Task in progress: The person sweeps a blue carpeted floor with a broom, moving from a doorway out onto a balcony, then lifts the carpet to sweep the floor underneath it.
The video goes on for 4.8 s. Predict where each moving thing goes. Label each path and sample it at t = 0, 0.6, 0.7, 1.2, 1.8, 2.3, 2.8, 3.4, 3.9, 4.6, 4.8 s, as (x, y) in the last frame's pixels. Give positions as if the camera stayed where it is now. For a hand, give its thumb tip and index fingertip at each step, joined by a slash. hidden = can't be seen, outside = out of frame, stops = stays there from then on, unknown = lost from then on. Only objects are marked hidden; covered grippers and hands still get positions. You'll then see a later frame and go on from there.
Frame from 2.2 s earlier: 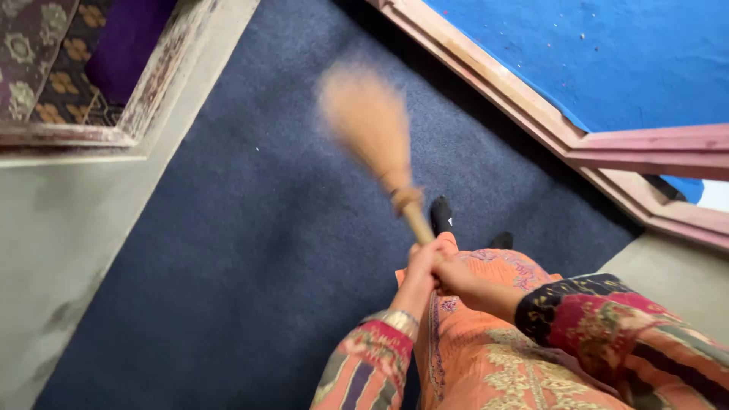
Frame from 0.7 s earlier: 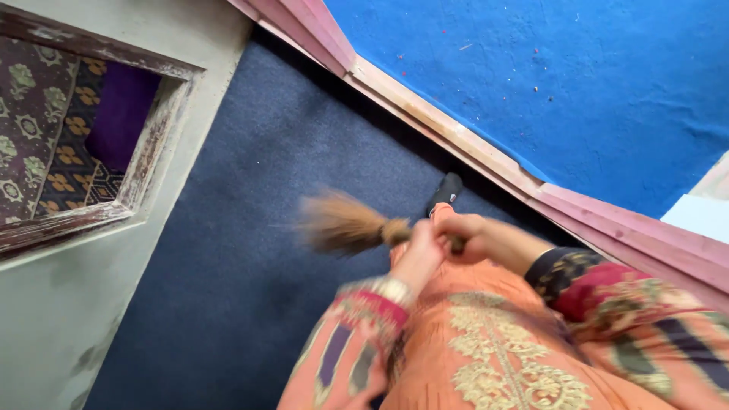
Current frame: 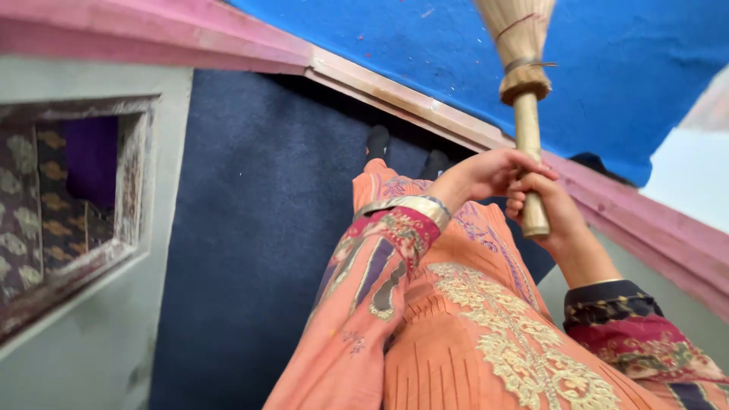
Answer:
straw broom with wooden handle: (524, 68) (402, 86) (401, 62) (469, 128) (344, 58) (365, 32) (367, 94) (382, 124) (415, 121) (273, 375) (333, 277)
left hand: (541, 164)/(547, 166) (423, 145)/(419, 156) (421, 129)/(418, 139) (442, 170)/(434, 174) (367, 153)/(364, 150) (383, 123)/(382, 120) (402, 153)/(405, 160) (423, 163)/(422, 174) (444, 190)/(446, 188) (322, 342)/(330, 342) (394, 258)/(394, 258)
right hand: (511, 182)/(510, 179) (398, 155)/(404, 157) (395, 147)/(399, 150) (409, 161)/(409, 163) (340, 173)/(345, 169) (354, 141)/(361, 152) (381, 174)/(388, 179) (405, 187)/(413, 189) (422, 209)/(421, 208) (327, 370)/(331, 366) (394, 267)/(401, 269)

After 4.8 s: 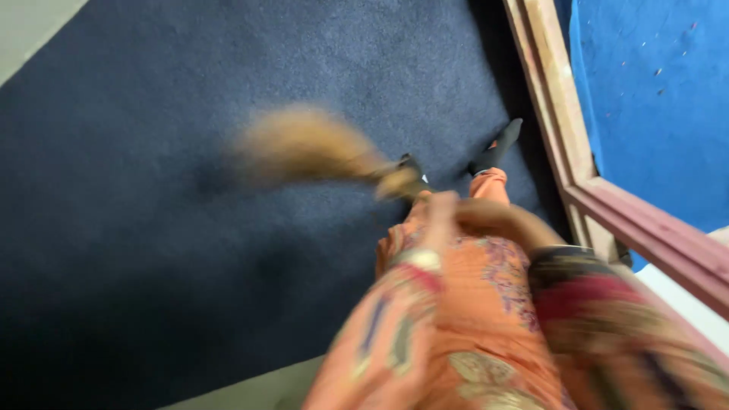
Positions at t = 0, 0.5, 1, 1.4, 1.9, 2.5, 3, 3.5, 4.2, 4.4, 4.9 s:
straw broom with wooden handle: (370, 170) (401, 151) (452, 86) (480, 126) (260, 207) (301, 6) outside outside (343, 143) (345, 232) outside
left hand: (471, 195)/(464, 195) (409, 243)/(407, 235) (484, 161)/(481, 169) (418, 240)/(428, 209) (324, 186)/(326, 192) (330, 115)/(330, 110) outside (338, 3)/(334, 11) (278, 207)/(276, 203) (304, 247)/(302, 246) outside
right hand: (468, 205)/(477, 211) (377, 267)/(375, 271) (456, 177)/(455, 186) (380, 241)/(383, 236) (324, 199)/(333, 204) (293, 133)/(299, 144) (384, 7)/(386, 14) outside (241, 170)/(239, 176) (297, 206)/(301, 206) outside

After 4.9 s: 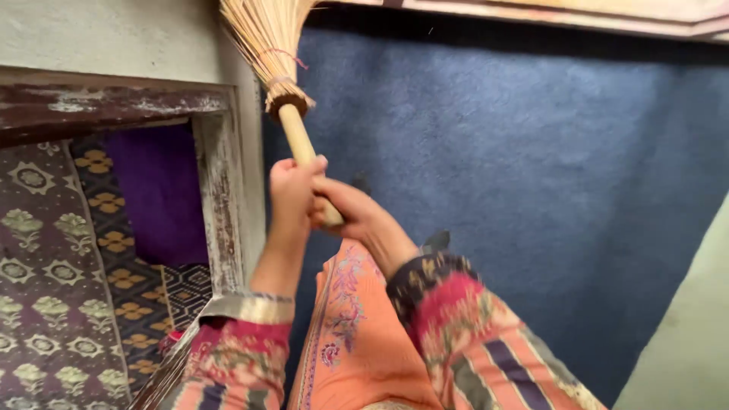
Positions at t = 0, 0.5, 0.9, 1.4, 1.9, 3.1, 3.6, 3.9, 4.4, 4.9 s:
straw broom with wooden handle: (281, 87) (311, 133) (538, 208) (261, 116) (329, 235) (344, 206) (568, 119) outside outside outside
left hand: (322, 159)/(322, 170) (362, 195)/(361, 205) (553, 276)/(545, 275) (321, 172)/(321, 178) (386, 224)/(391, 238) (370, 192)/(386, 196) (575, 110)/(590, 120) outside outside outside
right hand: (308, 184)/(312, 193) (343, 206)/(350, 213) (513, 285)/(519, 293) (308, 198)/(314, 207) (367, 251)/(371, 254) (379, 203)/(382, 215) (588, 108)/(583, 117) outside outside outside

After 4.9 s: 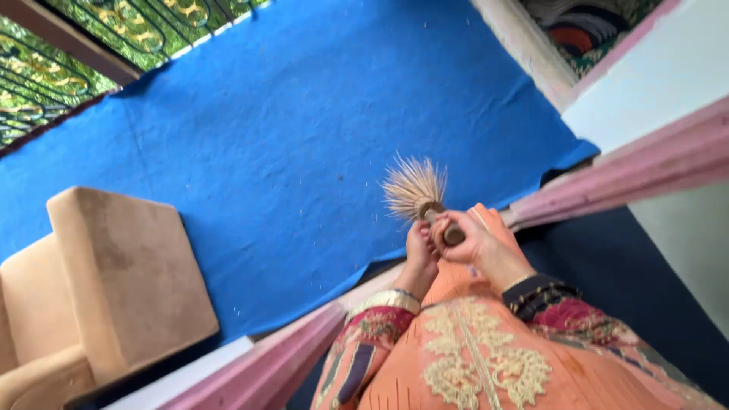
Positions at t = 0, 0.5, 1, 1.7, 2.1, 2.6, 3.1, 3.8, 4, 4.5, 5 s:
straw broom with wooden handle: (426, 207) (398, 103) (404, 18) outside outside outside outside outside outside outside outside
left hand: (426, 216)/(429, 227) (407, 112)/(414, 113) (408, 39)/(415, 42) outside outside outside outside outside outside outside outside
right hand: (439, 214)/(439, 219) (409, 97)/(415, 98) (411, 13)/(417, 15) outside outside outside outside outside outside outside outside

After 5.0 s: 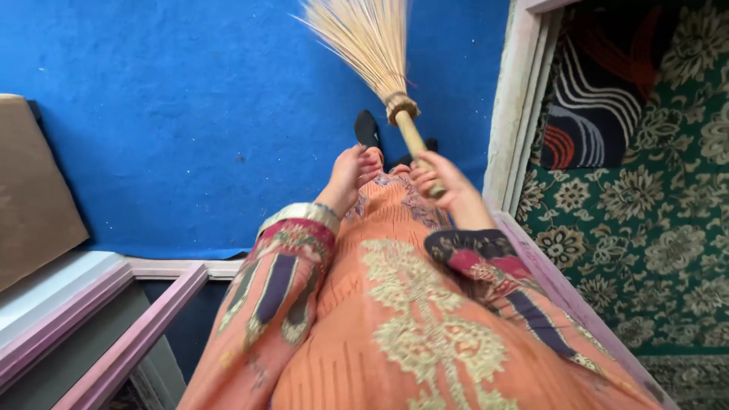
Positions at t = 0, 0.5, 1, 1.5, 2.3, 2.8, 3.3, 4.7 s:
straw broom with wooden handle: (395, 96) (499, 114) (380, 88) (414, 99) (470, 55) outside outside outside
left hand: (362, 149)/(369, 155) (354, 123)/(363, 124) (360, 130)/(368, 134) (318, 143)/(325, 148) (283, 102)/(295, 107) (414, 13)/(426, 22) (383, 15)/(394, 21) (411, 3)/(420, 6)
right hand: (414, 157)/(412, 170) (493, 147)/(487, 157) (445, 164)/(440, 167) (393, 132)/(390, 151) (438, 85)/(432, 96) (508, 81)/(505, 76) outside outside

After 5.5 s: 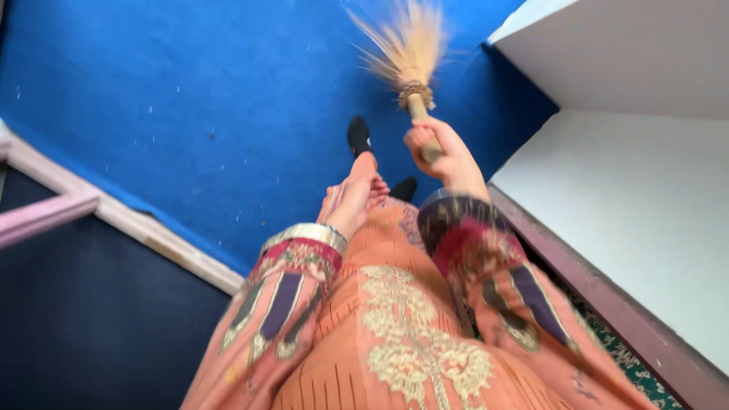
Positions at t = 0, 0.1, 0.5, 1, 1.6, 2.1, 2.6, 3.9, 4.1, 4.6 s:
straw broom with wooden handle: (415, 87) (412, 68) (490, 121) outside outside outside outside outside outside outside
left hand: (379, 174)/(383, 180) (379, 163)/(384, 169) (348, 102)/(355, 107) (318, 79)/(326, 85) (325, 66)/(332, 71) (406, 11)/(413, 14) (376, 64)/(385, 66) (373, 62)/(378, 65) (362, 83)/(367, 84) (337, 145)/(344, 142)
right hand: (415, 121)/(425, 130) (453, 128)/(441, 135) (499, 152)/(499, 158) (357, 29)/(355, 39) outside outside outside (437, 11)/(458, 5) outside outside

